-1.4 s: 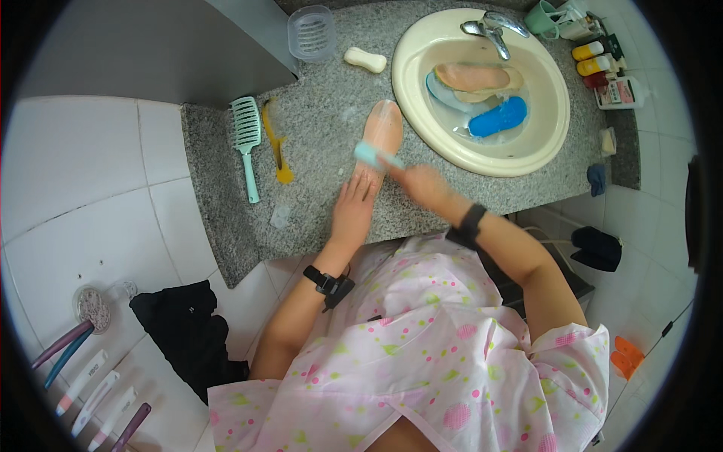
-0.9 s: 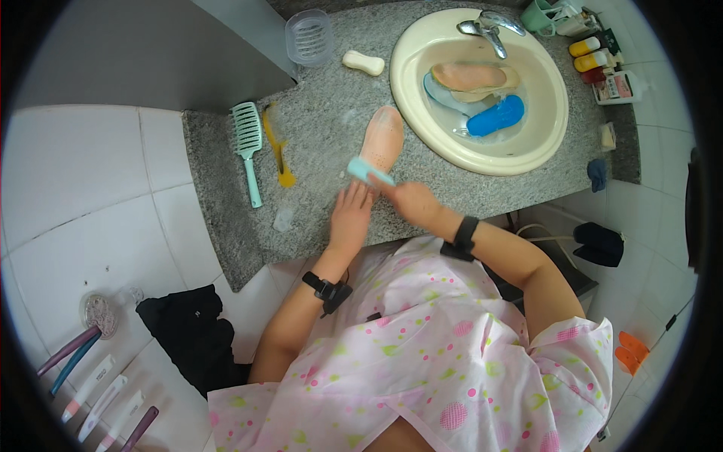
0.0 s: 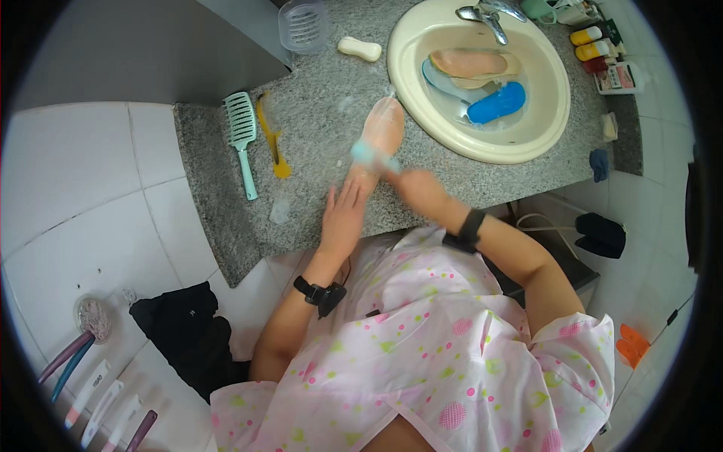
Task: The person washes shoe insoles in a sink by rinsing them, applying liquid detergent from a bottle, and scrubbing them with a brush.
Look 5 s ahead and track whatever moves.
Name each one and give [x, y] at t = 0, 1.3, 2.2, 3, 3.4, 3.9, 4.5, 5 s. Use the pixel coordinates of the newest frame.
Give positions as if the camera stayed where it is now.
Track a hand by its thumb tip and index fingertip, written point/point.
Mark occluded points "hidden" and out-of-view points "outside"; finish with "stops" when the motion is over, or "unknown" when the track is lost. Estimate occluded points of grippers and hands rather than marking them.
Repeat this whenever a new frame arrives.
light blue scrub brush: [374, 157] [387, 119] [384, 151] [379, 164] [372, 182] [385, 149] [373, 180] [387, 131]
left hand: [356, 208]/[363, 184] [352, 208]/[359, 184] [347, 224]/[355, 199] [354, 227]/[360, 199] [352, 227]/[360, 200] [353, 228]/[362, 202] [352, 224]/[361, 199] [384, 199]/[376, 161]
right hand: [401, 184]/[380, 164] [410, 166]/[392, 146] [418, 174]/[395, 151] [411, 184]/[389, 164] [405, 203]/[383, 187] [411, 187]/[389, 166] [405, 200]/[383, 182] [415, 161]/[397, 132]

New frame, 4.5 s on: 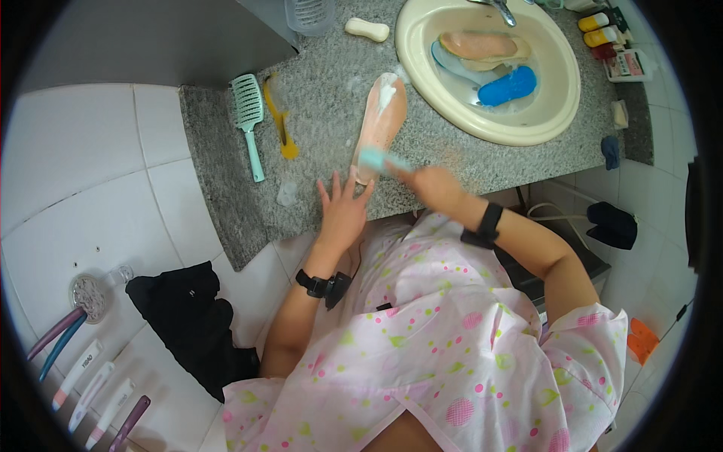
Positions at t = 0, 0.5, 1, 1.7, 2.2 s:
light blue scrub brush: [382, 162] [396, 112] [394, 107] [397, 90] [403, 123]
left hand: [361, 207]/[370, 182] [394, 182]/[385, 142] [397, 185]/[385, 140] [397, 185]/[386, 139] [386, 192]/[377, 149]
right hand: [415, 182]/[392, 163] [425, 142]/[406, 112] [422, 137]/[405, 105] [419, 124]/[403, 94] [422, 149]/[410, 124]

